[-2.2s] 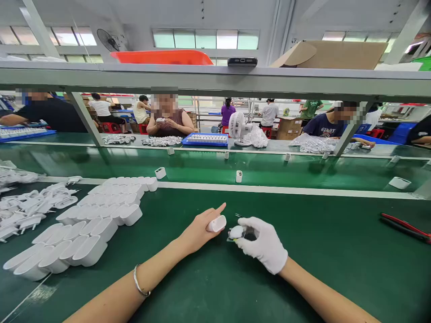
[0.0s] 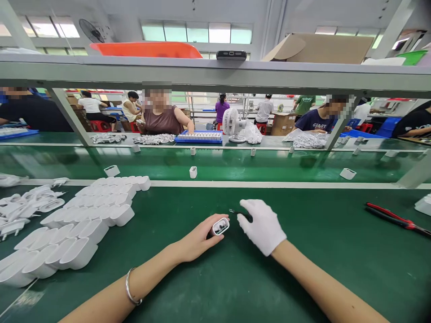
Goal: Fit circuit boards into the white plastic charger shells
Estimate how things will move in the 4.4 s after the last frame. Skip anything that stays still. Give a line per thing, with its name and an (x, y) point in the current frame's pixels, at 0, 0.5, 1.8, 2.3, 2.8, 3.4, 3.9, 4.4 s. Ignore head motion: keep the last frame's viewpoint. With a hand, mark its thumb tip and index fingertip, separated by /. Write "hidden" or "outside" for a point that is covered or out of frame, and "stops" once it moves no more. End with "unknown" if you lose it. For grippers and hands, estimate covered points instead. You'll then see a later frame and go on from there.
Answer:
white plastic charger shell: (220, 227) (217, 228) (217, 229) (218, 232) (219, 232) (228, 221) (237, 210) hidden
black tweezers: (242, 214) (229, 224) (233, 223) (233, 225) (258, 222) stops
left hand: (221, 236)/(229, 218) (217, 236)/(228, 226) (219, 236)/(229, 226) (220, 235)/(230, 228) (221, 218)/(227, 222) (225, 227)/(231, 211) (203, 225)/(203, 210) (147, 204)/(145, 201)
right hand: (241, 217)/(239, 206) (243, 225)/(231, 224) (244, 224)/(241, 227) (243, 226)/(240, 232) (229, 230)/(227, 212) (231, 224)/(228, 211) (235, 215)/(239, 196) (244, 178)/(246, 176)

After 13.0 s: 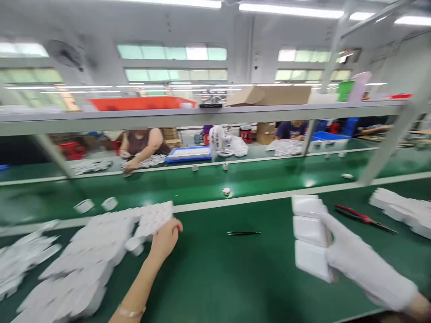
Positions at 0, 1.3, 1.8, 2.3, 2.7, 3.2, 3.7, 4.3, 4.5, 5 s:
black tweezers: (244, 233) (244, 233) (244, 233) (244, 233) (244, 233) (244, 233) (244, 233) (231, 227) (230, 232) (231, 234)
white plastic charger shell: hidden (182, 308) (205, 257) (221, 234) (218, 234) (217, 235) (218, 230) (209, 230) (212, 231) (215, 232)
circuit board with white cap: (227, 191) hidden (219, 245) (229, 236) (225, 238) (219, 240) (217, 235) (210, 235) (213, 236) (216, 237)
left hand: (172, 227)/(179, 231) (189, 312)/(200, 290) (217, 278)/(214, 244) (221, 251)/(225, 224) (217, 252)/(224, 225) (221, 254)/(222, 229) (219, 248)/(222, 229) (214, 246)/(216, 226) (216, 247)/(218, 225) (218, 245)/(222, 231)

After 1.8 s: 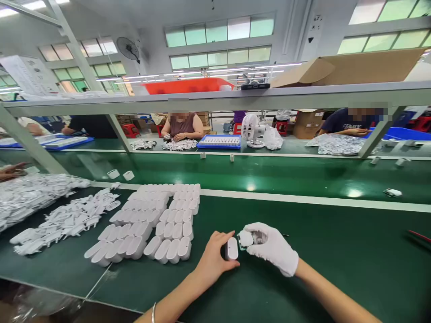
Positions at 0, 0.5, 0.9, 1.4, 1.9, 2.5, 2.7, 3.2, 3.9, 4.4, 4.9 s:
black tweezers: (281, 235) (281, 235) (281, 235) (281, 235) (281, 235) (260, 225) (259, 229) (259, 231) (256, 233) (268, 239) (268, 239)
white plastic charger shell: (232, 249) (252, 230) (248, 230) (246, 231) (248, 225) (238, 223) (241, 225) (244, 227) (245, 231) (243, 229) (272, 181)
circuit board with white cap: (245, 239) (257, 233) (252, 234) (246, 235) (245, 229) (237, 227) (240, 230) (243, 230) (244, 232) (241, 230) (246, 205)
left hand: (237, 267)/(237, 234) (244, 243)/(251, 218) (240, 243)/(250, 220) (244, 246)/(248, 223) (242, 240)/(248, 222) (238, 237)/(241, 218) (240, 239)/(244, 218) (242, 238)/(247, 224) (241, 242)/(247, 225) (240, 239)/(242, 217) (237, 230)/(234, 212)
right hand: (246, 248)/(244, 229) (258, 244)/(256, 233) (255, 244)/(247, 236) (246, 261)/(246, 231) (269, 231)/(267, 218) (268, 231)/(259, 226) (270, 235)/(258, 231) (269, 235)/(260, 231) (268, 237)/(256, 231) (264, 238)/(259, 228) (258, 183)/(259, 181)

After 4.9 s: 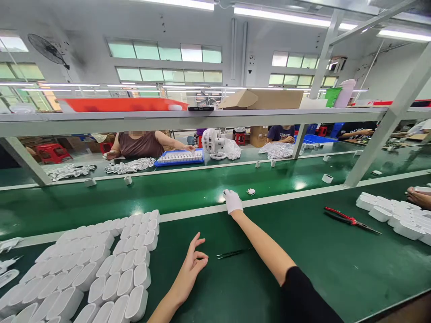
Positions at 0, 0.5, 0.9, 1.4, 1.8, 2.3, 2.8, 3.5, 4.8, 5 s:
white plastic charger shell: (226, 195) (114, 220) stops
circuit board with white cap: (203, 225) (206, 201) (206, 201) (206, 201) (206, 201) (206, 201) (206, 201) (206, 201) hidden hidden
white plastic charger shell: (136, 303) (155, 300) (168, 298) (194, 298) (192, 303) (190, 305) (190, 305) (194, 304) (199, 295) (198, 292)
circuit board with white cap: (251, 191) (238, 197) (199, 267) (191, 295) (190, 298) (186, 299) (187, 299) (185, 301) (183, 302) (185, 299)
left hand: (203, 253)/(199, 234) (160, 284)/(164, 276) (173, 307)/(174, 308) (194, 309)/(199, 268) (192, 314)/(198, 269) (191, 314)/(198, 270) (189, 314)/(198, 270) (196, 313)/(199, 271) (205, 316)/(196, 271) (204, 310)/(199, 279)
right hand: (220, 196)/(222, 194) (239, 195)/(242, 194) (219, 261)/(215, 248) (207, 300)/(203, 291) (202, 301)/(202, 308) (202, 304)/(195, 306) (199, 306)/(195, 308) (203, 319)/(193, 296) (201, 306)/(200, 275) (203, 304)/(204, 267)

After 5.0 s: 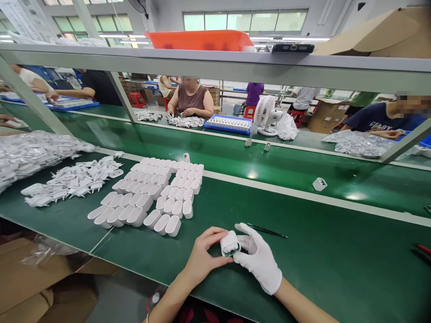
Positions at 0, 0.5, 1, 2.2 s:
white plastic charger shell: (230, 243) (223, 249) (226, 249) (229, 253)
left hand: (232, 259)/(231, 234) (229, 255)/(230, 236) (222, 250)/(231, 237) (236, 269)/(237, 240)
right hand: (233, 255)/(237, 228) (235, 257)/(228, 245) (242, 259)/(237, 255) (233, 255)/(228, 236)

